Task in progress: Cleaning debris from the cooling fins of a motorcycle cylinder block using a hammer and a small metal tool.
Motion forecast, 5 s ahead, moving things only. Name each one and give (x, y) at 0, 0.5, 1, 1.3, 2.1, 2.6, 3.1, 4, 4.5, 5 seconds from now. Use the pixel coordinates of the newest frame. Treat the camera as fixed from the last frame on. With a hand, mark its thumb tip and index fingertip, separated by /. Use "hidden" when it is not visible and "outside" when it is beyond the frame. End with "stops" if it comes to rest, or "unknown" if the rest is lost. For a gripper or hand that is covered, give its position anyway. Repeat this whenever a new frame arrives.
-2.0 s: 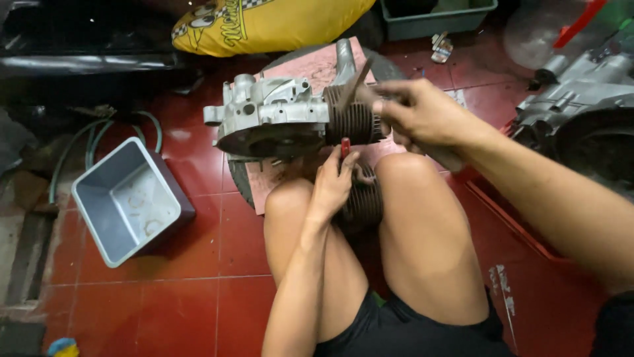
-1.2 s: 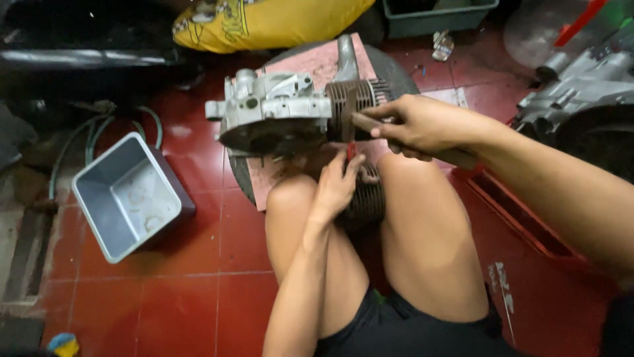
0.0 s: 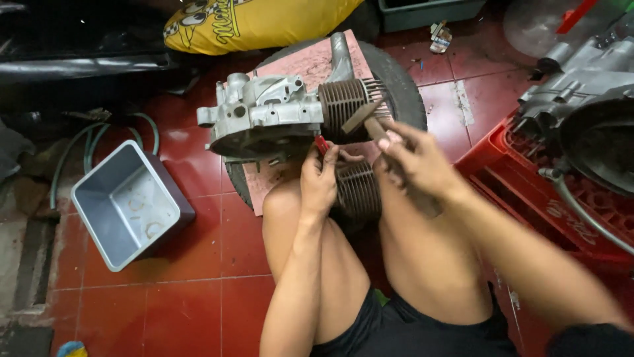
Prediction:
wooden-handled hammer: (381, 139) (400, 140) (388, 150) (392, 149) (382, 145) (377, 126) (383, 116) (375, 136) (370, 133) (378, 111)
red-handled screwdriver: (323, 150) (329, 148) (327, 152) (320, 157) (338, 152) (342, 156) (342, 161) (341, 161) stops
left hand: (341, 146)/(345, 149) (341, 146)/(346, 154) (337, 147)/(341, 155) (333, 149)/(341, 157) (350, 148)/(353, 151) (359, 155)/(354, 152) (359, 160)/(355, 158) (355, 158)/(354, 159) (357, 157)/(355, 159) (356, 162)/(354, 165)
right hand: (383, 143)/(380, 119) (404, 145)/(401, 119) (390, 155)/(386, 128) (395, 155)/(391, 128) (387, 153)/(378, 127) (388, 133)/(366, 118) (387, 122)/(370, 112) (381, 144)/(362, 125) (374, 140)/(359, 126) (376, 118)/(365, 96)

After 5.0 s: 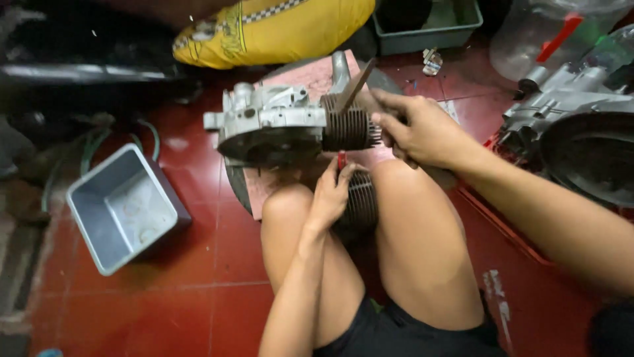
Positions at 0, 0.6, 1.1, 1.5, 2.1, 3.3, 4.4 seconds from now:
wooden-handled hammer: (378, 111) (391, 109) (392, 133) (394, 133) (399, 133) (392, 135) (387, 126)
red-handled screwdriver: (341, 165) (345, 173) (319, 160) (326, 161) (342, 188) (322, 163) (337, 155)
left hand: (356, 160)/(354, 165) (358, 171)/(356, 171) (326, 155)/(332, 164) (338, 157)/(343, 163) (357, 182)/(351, 191) (336, 155)/(340, 163) (349, 150)/(346, 156)
right hand: (377, 117)/(367, 97) (390, 112)/(387, 89) (392, 135)/(396, 113) (395, 134)/(398, 111) (400, 134)/(404, 113) (392, 140)/(396, 114) (387, 140)/(385, 105)

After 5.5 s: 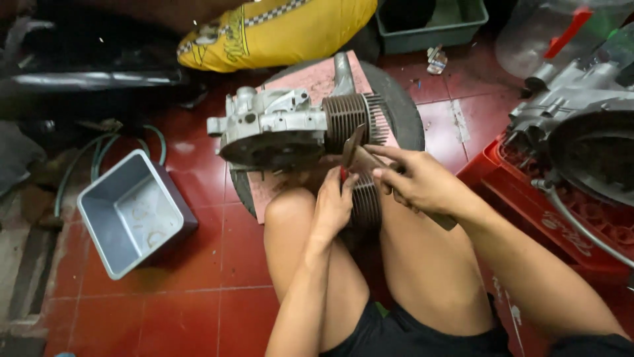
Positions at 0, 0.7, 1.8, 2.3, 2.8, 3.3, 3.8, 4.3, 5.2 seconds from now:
wooden-handled hammer: (376, 168) (376, 159) (397, 144) (397, 145) (397, 145) (397, 145) (393, 147) (397, 150) (400, 147)
red-handled screwdriver: (343, 178) (342, 173) (313, 176) (322, 184) (329, 203) (328, 197) (330, 185) (333, 192) (320, 195)
left hand: (354, 172)/(350, 172) (353, 171)/(347, 167) (325, 172)/(328, 171) (337, 177)/(338, 179) (348, 192)/(343, 191) (342, 188)/(339, 189) (344, 179)/(337, 183) (347, 186)/(340, 194) (337, 182)/(336, 185)
right hand: (379, 171)/(367, 152) (380, 162)/(365, 143) (398, 149)/(397, 126) (397, 149)/(398, 127) (398, 150)/(399, 127) (398, 150)/(399, 126) (394, 152)/(395, 128) (397, 154)/(399, 130) (402, 149)/(403, 127)

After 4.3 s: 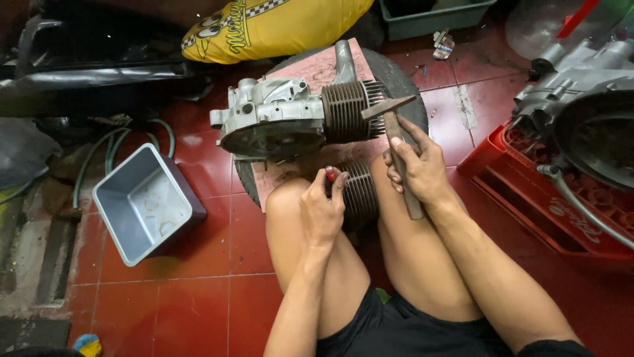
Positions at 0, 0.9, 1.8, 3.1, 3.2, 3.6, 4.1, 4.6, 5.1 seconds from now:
red-handled screwdriver: (331, 179) (318, 182) (349, 178) (345, 191) (344, 190) (341, 183) (321, 173) (350, 174) (328, 188)
left hand: (344, 173)/(338, 181) (335, 169)/(333, 172) (364, 176)/(357, 178) (361, 187)/(356, 182) (359, 185)/(353, 182) (359, 178)/(350, 177) (340, 167)/(337, 162) (361, 174)/(353, 166) (347, 178)/(339, 169)

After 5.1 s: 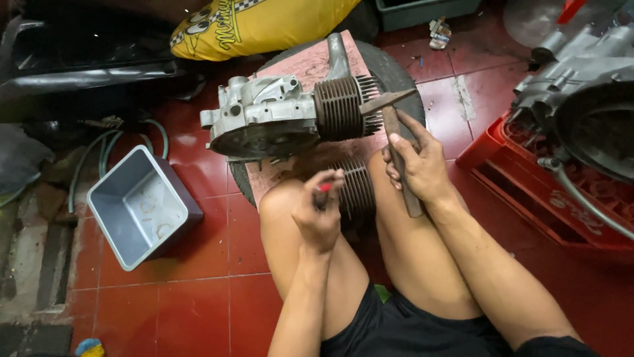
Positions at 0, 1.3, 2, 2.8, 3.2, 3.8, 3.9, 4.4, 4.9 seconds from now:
wooden-handled hammer: (393, 132) (395, 132) (394, 129) (391, 199) (394, 201) (414, 191) (423, 186) (431, 172) (444, 169)
red-handled screwdriver: (323, 191) (344, 186) (356, 165) (367, 176) (369, 175) (367, 171) (359, 172) (352, 152) (374, 156)
left hand: (342, 181)/(334, 172) (366, 183)/(355, 181) (371, 162)/(363, 155) (367, 172)/(368, 168) (369, 175)/(371, 167) (372, 170)/(370, 164) (368, 170)/(367, 163) (370, 146)/(365, 145) (387, 153)/(378, 153)
right hand: (395, 136)/(397, 110) (395, 137)/(395, 111) (395, 134)/(397, 108) (391, 218)/(397, 186) (377, 218)/(393, 179) (395, 197)/(399, 189) (402, 189)/(408, 181) (413, 177)/(411, 166) (421, 177)/(422, 167)

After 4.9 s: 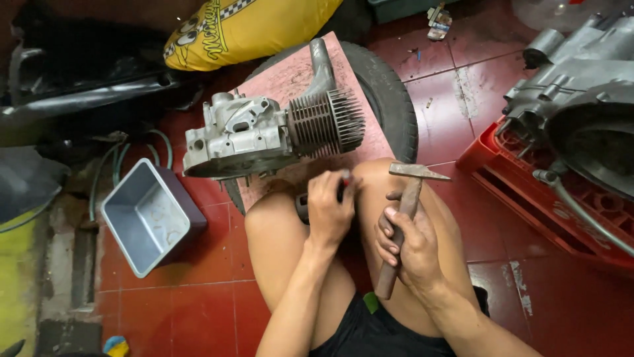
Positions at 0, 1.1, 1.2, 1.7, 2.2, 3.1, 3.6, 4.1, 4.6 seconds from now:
wooden-handled hammer: (408, 202) (412, 205) (412, 207) (435, 206) (363, 166) (370, 166) stops
red-handled screwdriver: (344, 182) (332, 168) (335, 163) (313, 169) (272, 189) (367, 155) (338, 211) (353, 213) (360, 241)
detached finned cylinder block: (306, 206) (306, 206) (306, 206) (274, 236) (212, 256) (199, 235) (226, 224) (234, 228) (238, 248)
left hand: (356, 180)/(349, 178) (341, 170)/(335, 169) (343, 165)/(339, 168) (322, 168)/(324, 169) (275, 185)/(279, 181) (296, 200)/(293, 177) (304, 189)/(305, 173) (311, 188)/(311, 175) (316, 190)/(310, 174)
right hand: (387, 209)/(388, 197) (392, 213)/(389, 200) (392, 215)/(388, 203) (413, 222)/(418, 196) (375, 175)/(366, 166) (365, 139)/(378, 149) (327, 210)/(321, 201) (348, 221)/(355, 211) (356, 248)/(357, 239)

